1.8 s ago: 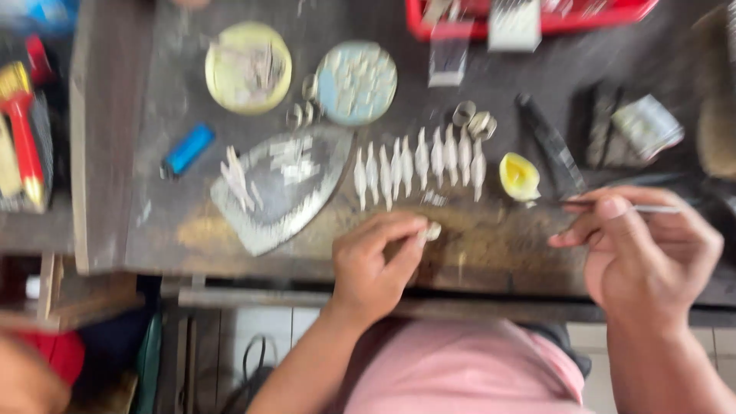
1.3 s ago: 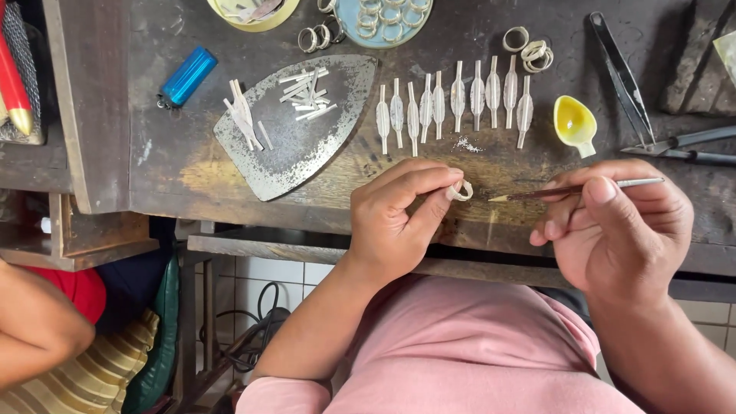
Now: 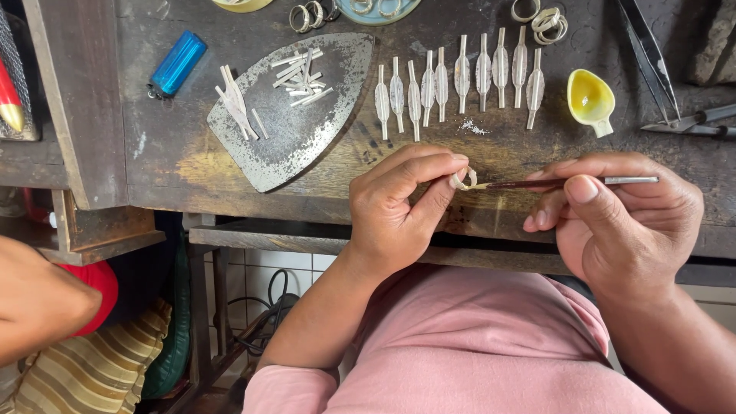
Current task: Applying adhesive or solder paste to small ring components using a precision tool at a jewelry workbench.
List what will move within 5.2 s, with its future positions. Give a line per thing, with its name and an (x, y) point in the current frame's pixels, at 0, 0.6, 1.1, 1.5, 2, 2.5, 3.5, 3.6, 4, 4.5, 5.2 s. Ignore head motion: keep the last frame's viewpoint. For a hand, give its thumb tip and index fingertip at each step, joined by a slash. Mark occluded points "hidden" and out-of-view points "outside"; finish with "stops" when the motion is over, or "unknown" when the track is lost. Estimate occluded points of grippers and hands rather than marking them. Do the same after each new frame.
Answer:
small silver ring: (465, 178) (449, 162) (461, 158) (453, 164) (438, 164) (443, 162) (443, 161) (443, 161) (443, 159) (453, 154) (452, 157)
thin brown-handled brush: (566, 183) (709, 110) (695, 105) (699, 125) (578, 185) (524, 210) (516, 213) (514, 213) (536, 208) (682, 118) (675, 125)
left hand: (462, 174)/(462, 165) (447, 168)/(445, 165) (455, 166)/(461, 155) (444, 171)/(447, 170) (437, 169)/(434, 170) (441, 163)/(439, 170) (431, 168)/(439, 168) (433, 167)/(439, 168) (440, 162)/(441, 168) (449, 156)/(451, 161) (450, 157)/(450, 166)
right hand: (576, 182)/(562, 172) (708, 99)/(703, 107) (686, 95)/(686, 95) (722, 115)/(702, 116) (579, 180)/(579, 177) (519, 207)/(531, 198) (512, 212)/(521, 197) (510, 212)/(519, 197) (531, 207)/(538, 197) (684, 104)/(679, 105) (684, 103)/(673, 110)

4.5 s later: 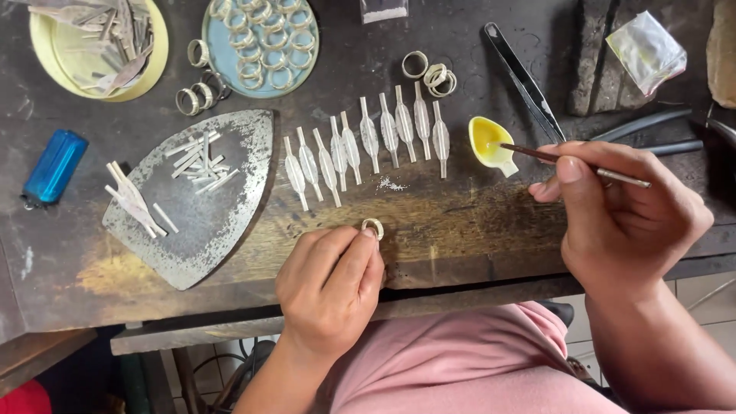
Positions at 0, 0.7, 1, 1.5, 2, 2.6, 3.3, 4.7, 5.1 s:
small silver ring: (373, 229) (372, 232) (367, 236) (363, 240) (363, 239) (364, 239) (364, 242) (382, 217) (378, 211)
thin brown-handled brush: (570, 164) (566, 173) (580, 206) (450, 273) (447, 273) (447, 275) (466, 267) (469, 190) (468, 189)
left hand: (369, 231)/(371, 237) (371, 231)/(371, 242) (367, 242)/(371, 248) (362, 249)/(362, 244) (355, 246)/(362, 244) (357, 243)/(362, 245) (362, 249)/(362, 248) (390, 223)/(378, 227) (380, 214)/(373, 220)
right hand: (569, 152)/(566, 152) (569, 154)/(561, 158) (577, 201)/(590, 189) (443, 266)/(446, 266) (441, 264)/(445, 264) (442, 265)/(444, 263) (459, 257)/(461, 255) (470, 185)/(467, 180) (468, 182)/(462, 180)

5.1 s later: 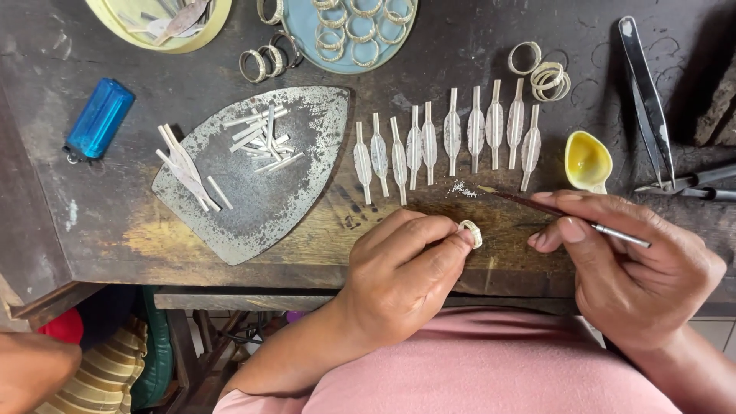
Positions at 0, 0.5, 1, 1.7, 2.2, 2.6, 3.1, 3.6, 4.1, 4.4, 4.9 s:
small silver ring: (470, 233) (470, 232) (482, 245) (468, 244) (479, 254) (475, 245) (478, 250) stops
thin brown-handled brush: (563, 216) (565, 214) (595, 224) (609, 221) (607, 242) (598, 240) (587, 237) stops
left hand: (473, 236)/(463, 242) (472, 235)/(469, 239) (489, 249)/(485, 258) (478, 257)/(470, 259) (480, 255)/(476, 273) (473, 250)/(474, 258) (470, 254)/(473, 256) (469, 257)/(472, 257) (470, 253)/(474, 256) (470, 255)/(474, 257) (471, 260)/(475, 255)
right hand: (566, 208)/(559, 205) (572, 214)/(562, 204) (604, 229)/(587, 207) (630, 222)/(590, 206) (643, 245)/(606, 227) (621, 247)/(598, 224) (609, 244)/(596, 224) (599, 248)/(588, 223) stops

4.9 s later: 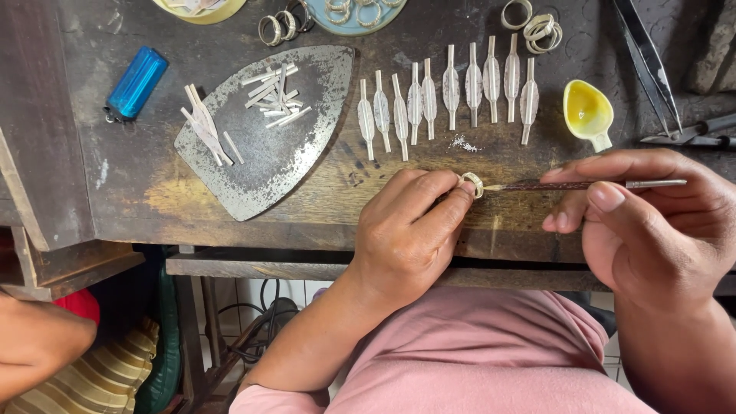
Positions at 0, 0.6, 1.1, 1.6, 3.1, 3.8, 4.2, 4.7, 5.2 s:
right hand: (598, 190)/(582, 170) (597, 191)/(586, 172) (601, 193)/(586, 172) (603, 193)/(586, 172) (600, 201)/(588, 173) (600, 206)/(589, 174) stops

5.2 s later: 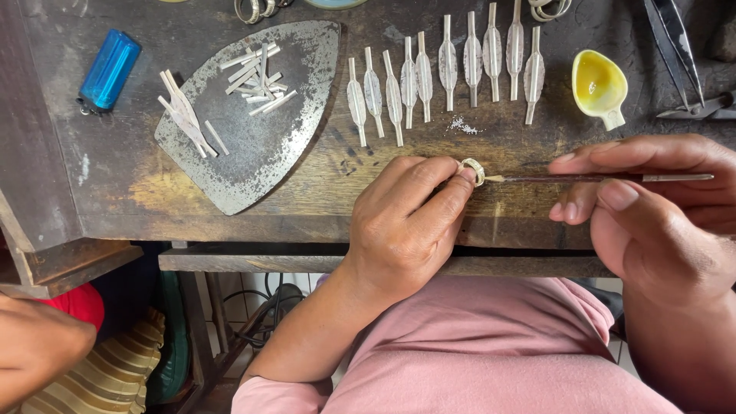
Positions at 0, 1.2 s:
right hand: (612, 192)/(601, 154) (614, 177)/(584, 163)

